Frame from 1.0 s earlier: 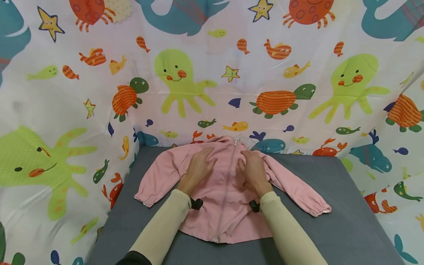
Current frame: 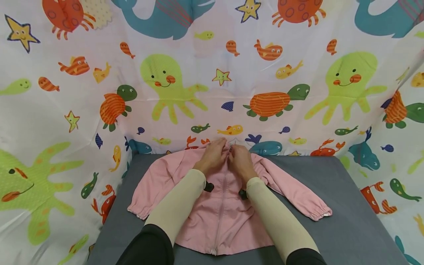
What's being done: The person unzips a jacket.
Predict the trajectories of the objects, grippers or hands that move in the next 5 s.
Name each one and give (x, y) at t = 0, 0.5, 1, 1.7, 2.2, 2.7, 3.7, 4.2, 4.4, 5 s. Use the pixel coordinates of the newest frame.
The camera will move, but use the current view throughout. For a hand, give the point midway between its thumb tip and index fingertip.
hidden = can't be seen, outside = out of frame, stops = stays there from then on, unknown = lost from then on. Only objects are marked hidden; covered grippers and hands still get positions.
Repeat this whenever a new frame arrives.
pink zip-up jacket: (222, 199) (222, 198) (223, 198) (222, 199) (219, 200) (219, 203) (214, 205) (213, 206) stops
left hand: (229, 146) (228, 148) (226, 151) (224, 147) (218, 139) (217, 135) (209, 123) (209, 123) (209, 124) (208, 127)
right hand: (231, 151) (228, 148) (227, 147) (226, 155) (221, 177) (221, 207) unknown

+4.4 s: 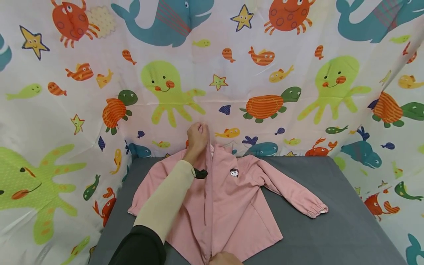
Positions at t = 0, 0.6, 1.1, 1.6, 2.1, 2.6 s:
left hand: (207, 126) (206, 129) (203, 132) (203, 142) (203, 159) (204, 181)

